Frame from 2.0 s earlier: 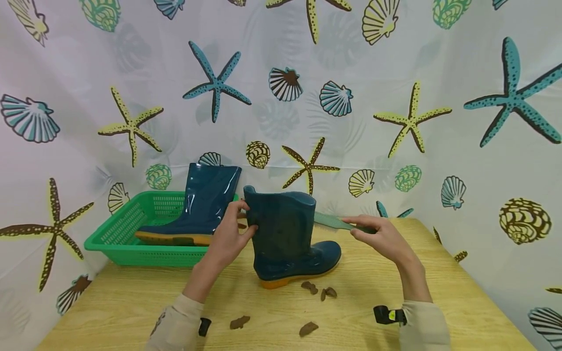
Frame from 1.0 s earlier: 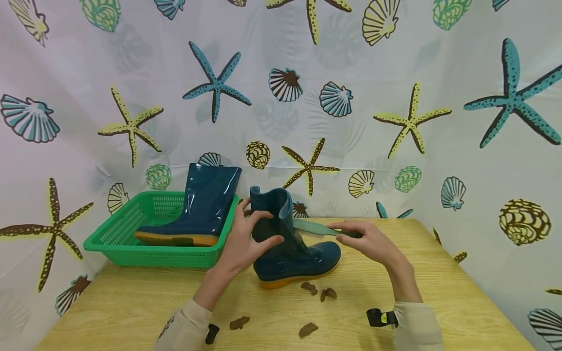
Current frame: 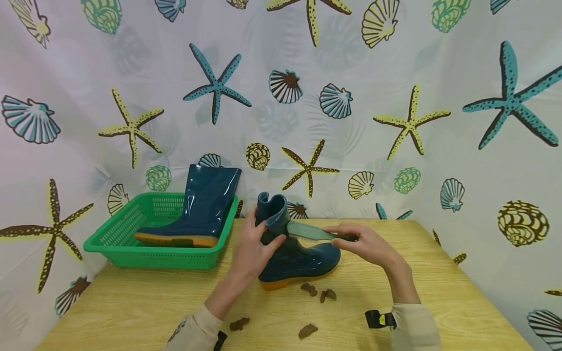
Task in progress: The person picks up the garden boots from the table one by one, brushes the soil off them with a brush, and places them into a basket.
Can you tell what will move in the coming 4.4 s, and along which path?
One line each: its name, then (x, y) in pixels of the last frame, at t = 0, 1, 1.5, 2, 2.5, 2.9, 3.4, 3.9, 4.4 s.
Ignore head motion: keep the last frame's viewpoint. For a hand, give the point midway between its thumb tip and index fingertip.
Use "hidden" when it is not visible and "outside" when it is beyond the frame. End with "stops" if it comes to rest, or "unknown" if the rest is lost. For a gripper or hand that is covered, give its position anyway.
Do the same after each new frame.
blue rubber boot with orange sole: (284, 249) (267, 245) (259, 242) (247, 245) (248, 242) (245, 242) stops
left hand: (283, 224) (258, 211) (249, 203) (239, 201) (240, 200) (238, 198) (236, 193) (232, 198) (244, 207)

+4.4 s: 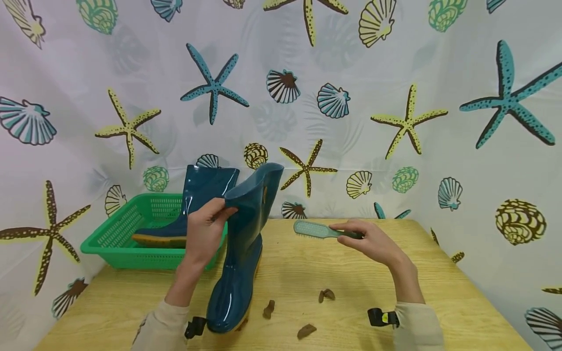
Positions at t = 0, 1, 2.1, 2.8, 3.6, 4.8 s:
blue rubber boot with orange sole: (242, 246) (265, 244) stops
pale green scrub brush: (328, 231) (340, 232) (332, 215) (323, 211) (316, 223) (315, 223)
left hand: (241, 207) (248, 208) (259, 212) (253, 212) stops
right hand: (333, 230) (345, 230) (338, 218) (330, 215) (323, 224) (322, 224)

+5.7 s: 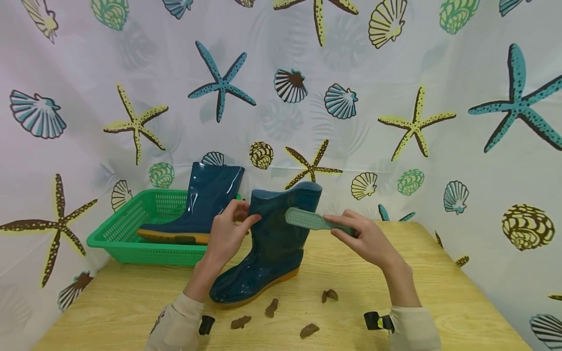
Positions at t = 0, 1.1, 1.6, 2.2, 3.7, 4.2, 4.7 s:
blue rubber boot with orange sole: (272, 247) (272, 247) (272, 247) (272, 248) (274, 247) (279, 244) (281, 226)
left hand: (259, 211) (259, 211) (259, 211) (261, 213) (261, 248) (266, 242) (267, 229)

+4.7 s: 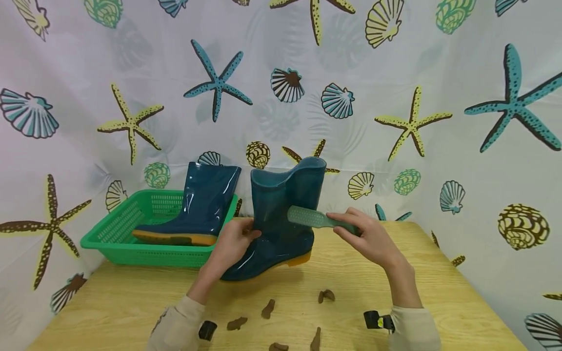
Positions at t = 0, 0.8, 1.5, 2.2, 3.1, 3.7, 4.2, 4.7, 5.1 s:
blue rubber boot with orange sole: (278, 226) (277, 208) (225, 188) (180, 194) (195, 198) (198, 204) stops
left hand: (263, 229) (260, 208) (211, 188) (170, 190) (183, 188) (189, 194) (198, 201) (211, 203) (219, 208)

